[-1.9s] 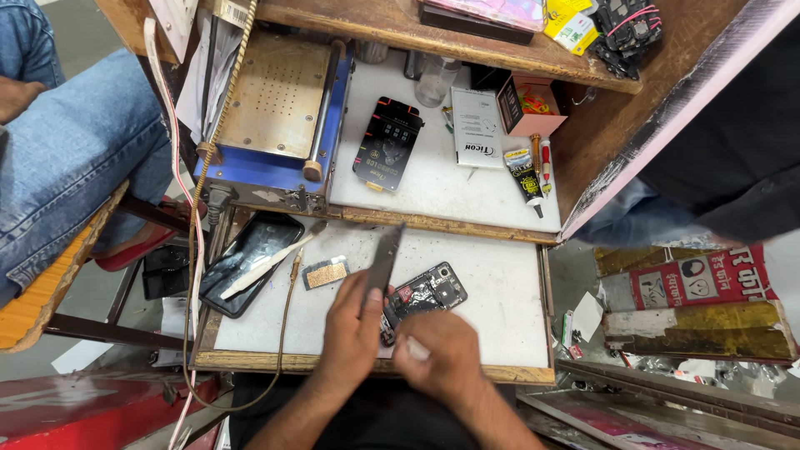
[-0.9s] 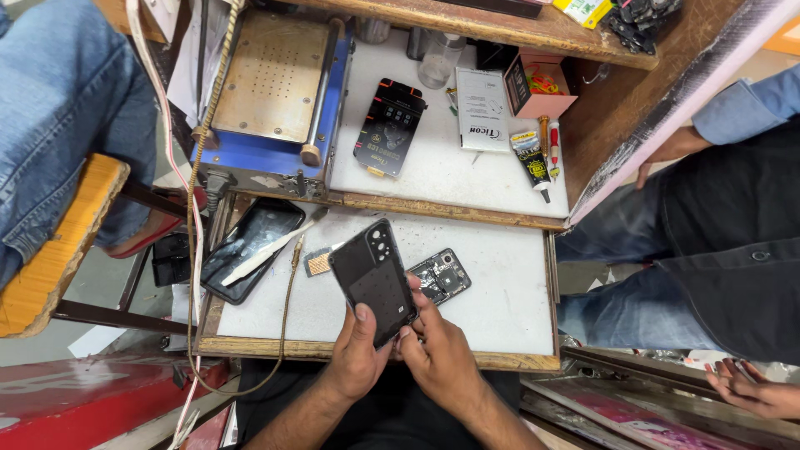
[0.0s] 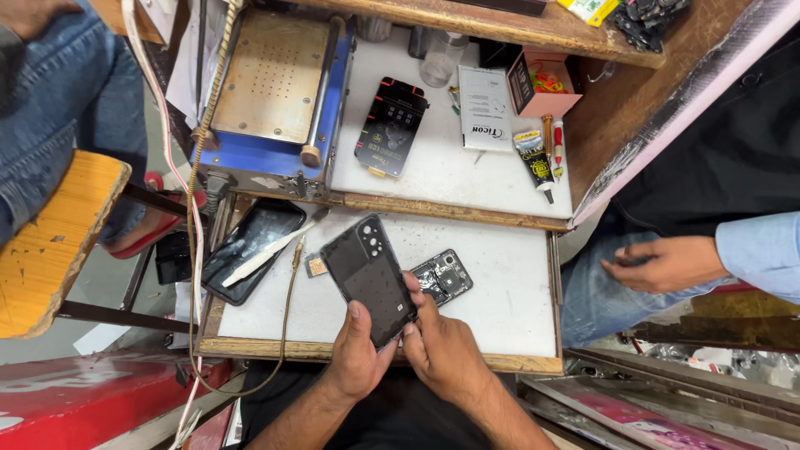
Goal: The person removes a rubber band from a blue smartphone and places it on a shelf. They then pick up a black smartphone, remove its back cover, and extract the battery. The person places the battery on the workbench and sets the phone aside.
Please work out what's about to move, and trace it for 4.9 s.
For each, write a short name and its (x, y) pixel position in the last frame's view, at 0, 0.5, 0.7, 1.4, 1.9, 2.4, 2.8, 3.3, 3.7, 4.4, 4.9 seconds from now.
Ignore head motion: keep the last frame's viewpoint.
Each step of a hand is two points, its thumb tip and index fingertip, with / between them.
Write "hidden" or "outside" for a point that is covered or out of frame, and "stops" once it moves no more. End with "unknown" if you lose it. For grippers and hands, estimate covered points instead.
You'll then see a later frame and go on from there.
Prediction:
blue phone back cover with black inner side: (368, 280) (369, 277) (366, 278) (362, 276) (365, 275) (362, 272) (340, 276) (344, 293) (347, 298) stops
left hand: (349, 304)/(406, 282) (348, 301)/(406, 280) (346, 299)/(404, 279) (341, 299)/(402, 278) (344, 297)/(404, 277) (341, 295)/(398, 273) (345, 296)/(367, 250) (365, 298)/(369, 252) (369, 305)/(373, 260) stops
right hand: (409, 327)/(416, 294) (408, 325)/(417, 285) (404, 332)/(418, 288) (397, 335)/(416, 281) (396, 333)/(418, 287) (399, 326)/(416, 279) (394, 334)/(389, 312) (409, 321)/(389, 321) (407, 329)/(391, 311) (411, 331)/(395, 322) (417, 325)/(404, 322)

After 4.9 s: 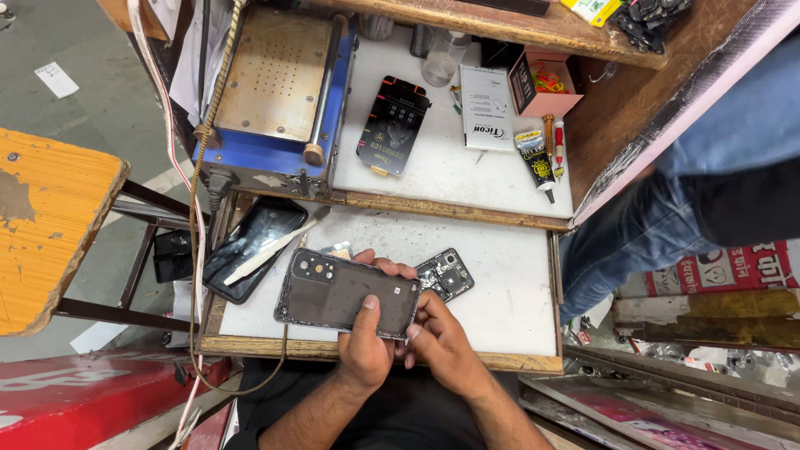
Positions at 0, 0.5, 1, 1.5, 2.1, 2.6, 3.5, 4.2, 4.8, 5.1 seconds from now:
blue phone back cover with black inner side: (349, 294) (354, 298) (377, 350) (308, 281) (365, 352) (341, 300) (358, 304) stops
left hand: (375, 300)/(377, 255) (384, 306)/(391, 265) (397, 327)/(406, 288) (345, 290)/(347, 244) (387, 325)/(393, 283) (362, 305)/(369, 261) (384, 310)/(388, 269) stops
right hand: (418, 321)/(404, 318) (414, 318)/(402, 316) (414, 325)/(411, 323) (399, 433)/(387, 401) (402, 346)/(409, 343) (414, 334)/(406, 319) (423, 315)/(415, 324) (420, 316)/(413, 320) (419, 314)/(411, 319) (424, 305)/(407, 322)

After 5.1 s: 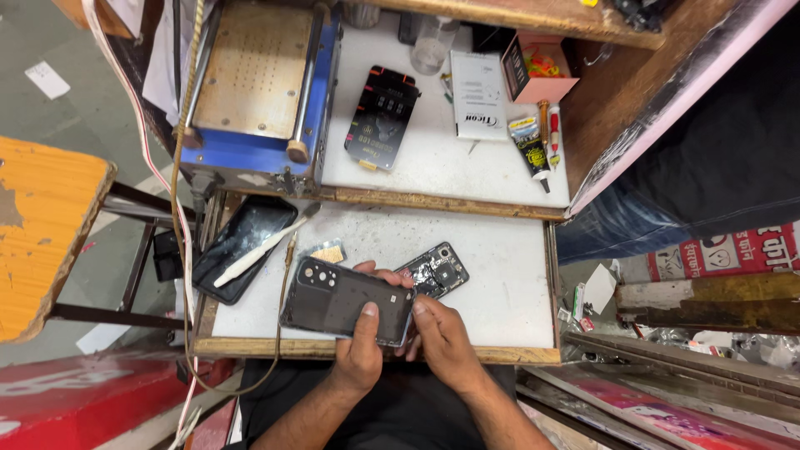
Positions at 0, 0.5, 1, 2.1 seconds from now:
blue phone back cover with black inner side: (348, 301) (423, 366) (312, 72) (261, 53)
left hand: (375, 307)/(376, 264) (438, 348)/(431, 304) (328, 119)/(271, 75) (318, 121)/(301, 102)
right hand: (417, 304)/(401, 321) (418, 317)/(413, 312) (463, 290)/(453, 294) (541, 213)/(535, 208)

